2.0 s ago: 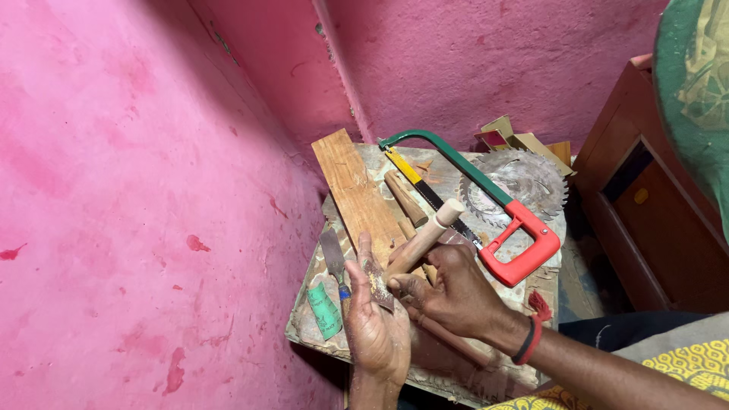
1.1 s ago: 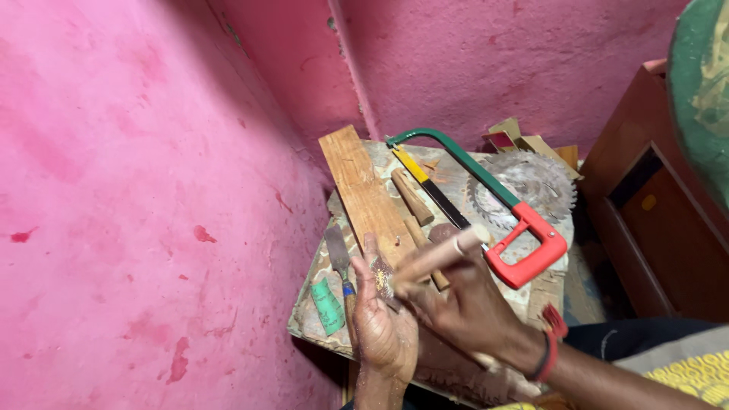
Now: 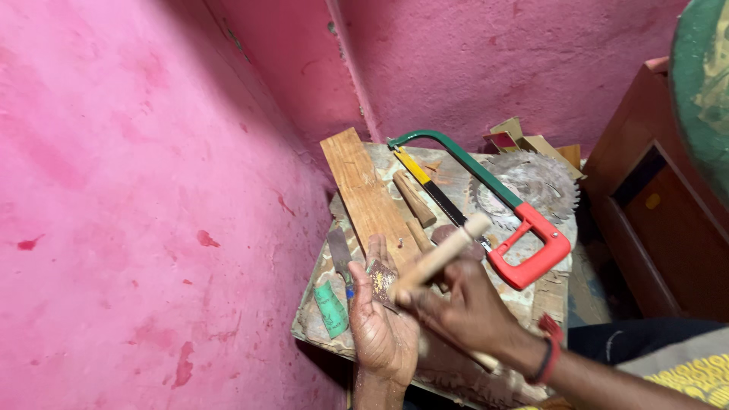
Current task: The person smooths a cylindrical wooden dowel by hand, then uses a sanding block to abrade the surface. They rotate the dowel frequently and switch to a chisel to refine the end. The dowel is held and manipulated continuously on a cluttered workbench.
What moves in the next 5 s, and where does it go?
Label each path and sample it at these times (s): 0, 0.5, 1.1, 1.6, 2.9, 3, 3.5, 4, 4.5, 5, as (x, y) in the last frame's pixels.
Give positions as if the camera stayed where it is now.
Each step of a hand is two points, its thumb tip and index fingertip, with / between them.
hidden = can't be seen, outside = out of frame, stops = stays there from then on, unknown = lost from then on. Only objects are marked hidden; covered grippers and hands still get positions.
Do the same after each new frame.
pale wooden dowel with grooved end: (441, 256) (438, 240) (440, 252) (437, 247) (440, 251) (446, 277) (444, 266) (441, 259) (439, 244) (433, 232)
right hand: (402, 287)/(400, 279) (405, 283)/(407, 280) (402, 285)/(403, 282) (402, 286)/(406, 280) (402, 287)/(402, 277) (399, 302)/(395, 291) (403, 289)/(401, 276) (404, 288)/(399, 278) (406, 282)/(402, 274) (406, 266)/(404, 262)

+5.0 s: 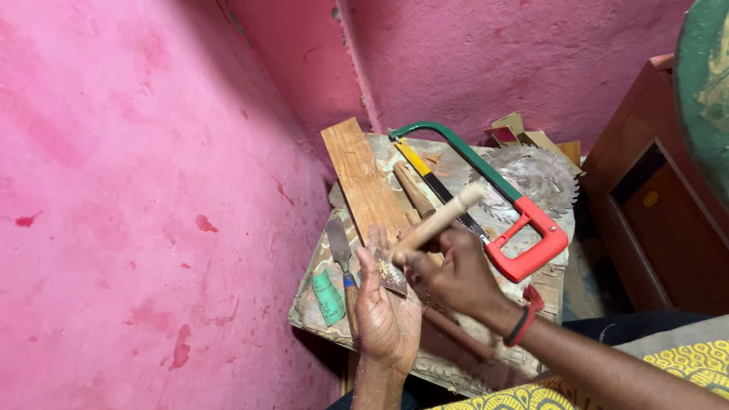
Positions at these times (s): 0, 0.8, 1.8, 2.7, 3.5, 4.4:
pale wooden dowel with grooved end: (435, 224) (436, 250) (471, 213) (459, 224) (396, 237) (355, 266)
folded brown sandpaper with green backing: (391, 273) (378, 275) (386, 274) (386, 274) (388, 265) (432, 220)
left hand: (357, 256)/(380, 226) (414, 255)/(404, 234) (412, 255)/(419, 246) (360, 248)/(390, 234) (406, 248)/(402, 233) (343, 243)/(371, 219)
right hand: (407, 257)/(406, 254) (445, 232)/(433, 236) (430, 235)/(433, 242) (417, 243)/(416, 253) (409, 261)/(415, 261) (442, 211)/(433, 220)

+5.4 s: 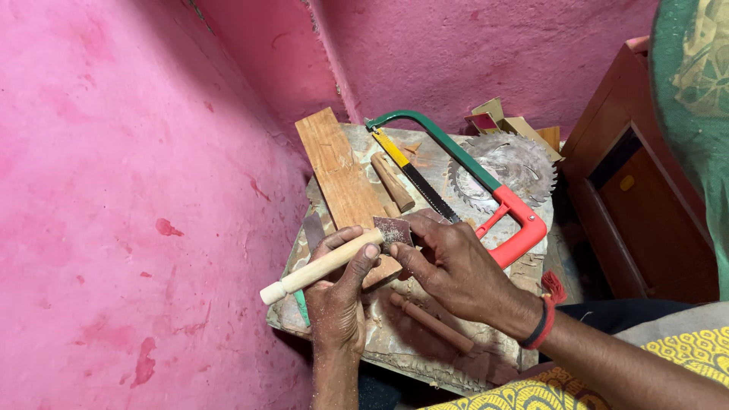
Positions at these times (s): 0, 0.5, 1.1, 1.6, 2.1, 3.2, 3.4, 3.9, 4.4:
right hand: (394, 247)/(394, 236) (392, 254)/(378, 227) (392, 257)/(376, 225) (383, 253)/(375, 241) (385, 252)/(377, 235) (388, 269)/(379, 223) (386, 273)/(380, 223) (390, 270)/(383, 218) (393, 266)/(385, 219)

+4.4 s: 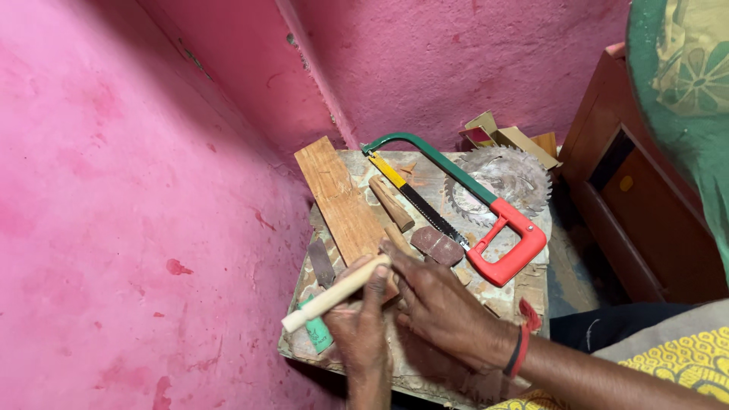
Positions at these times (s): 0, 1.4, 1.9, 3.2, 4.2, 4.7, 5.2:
right hand: (398, 287)/(386, 242) (393, 282)/(383, 248) (391, 280)/(379, 239) (398, 269)/(382, 241) (392, 275)/(376, 241) (390, 282)/(376, 232) (397, 295)/(379, 239)

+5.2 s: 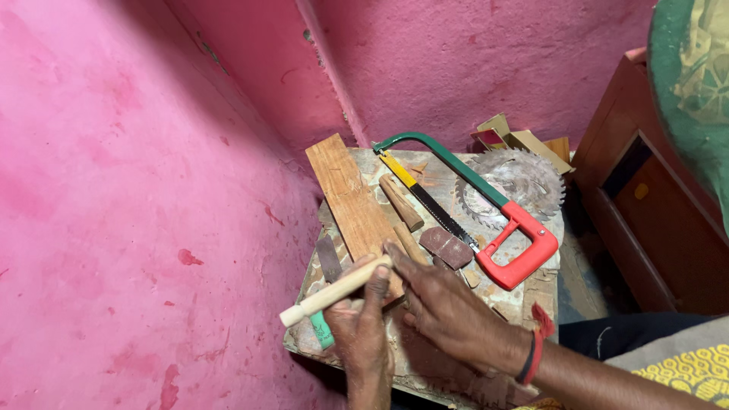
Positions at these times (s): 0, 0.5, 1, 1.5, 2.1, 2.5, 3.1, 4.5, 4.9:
right hand: (405, 295)/(390, 239) (407, 303)/(394, 240) (406, 311)/(396, 239) (403, 311)/(394, 241) (403, 315)/(394, 243) (401, 319)/(394, 245) (404, 308)/(393, 242) (404, 306)/(393, 244) (396, 308)/(388, 243)

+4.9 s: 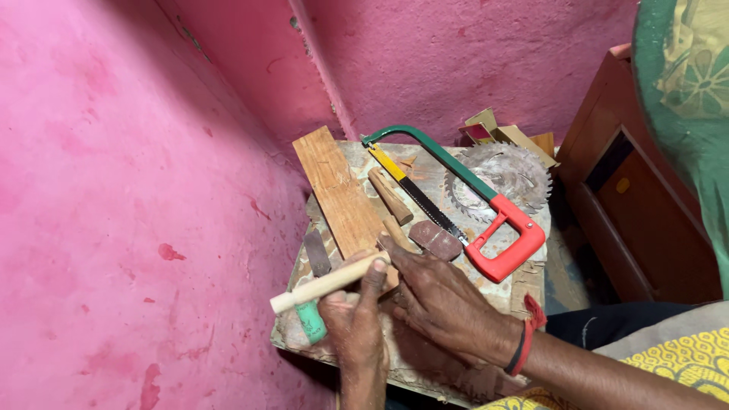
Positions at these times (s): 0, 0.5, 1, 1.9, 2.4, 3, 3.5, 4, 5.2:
pale wooden dowel with grooved end: (330, 282) (325, 284) (343, 281) (350, 279) (336, 286) (335, 288) (345, 293) (352, 296) (396, 281)
folded brown sandpaper with green backing: hidden hidden (387, 240) (427, 233) (412, 254) (416, 265) (417, 264) (424, 255) (433, 242)
left hand: (378, 266)/(367, 253) (371, 268)/(364, 256) (383, 269)/(381, 257) (347, 277)/(370, 270) (376, 275)/(370, 260) (383, 273)/(377, 258) (384, 276)/(377, 264) (393, 279)/(386, 266) (389, 289)/(410, 307)
right hand: (392, 303)/(383, 238) (392, 301)/(381, 242) (400, 266)/(387, 224) (435, 217)/(419, 222) (407, 255)/(398, 236) (405, 255)/(410, 271) (401, 254)/(402, 267) (405, 247)/(410, 262) (426, 233)/(413, 240)

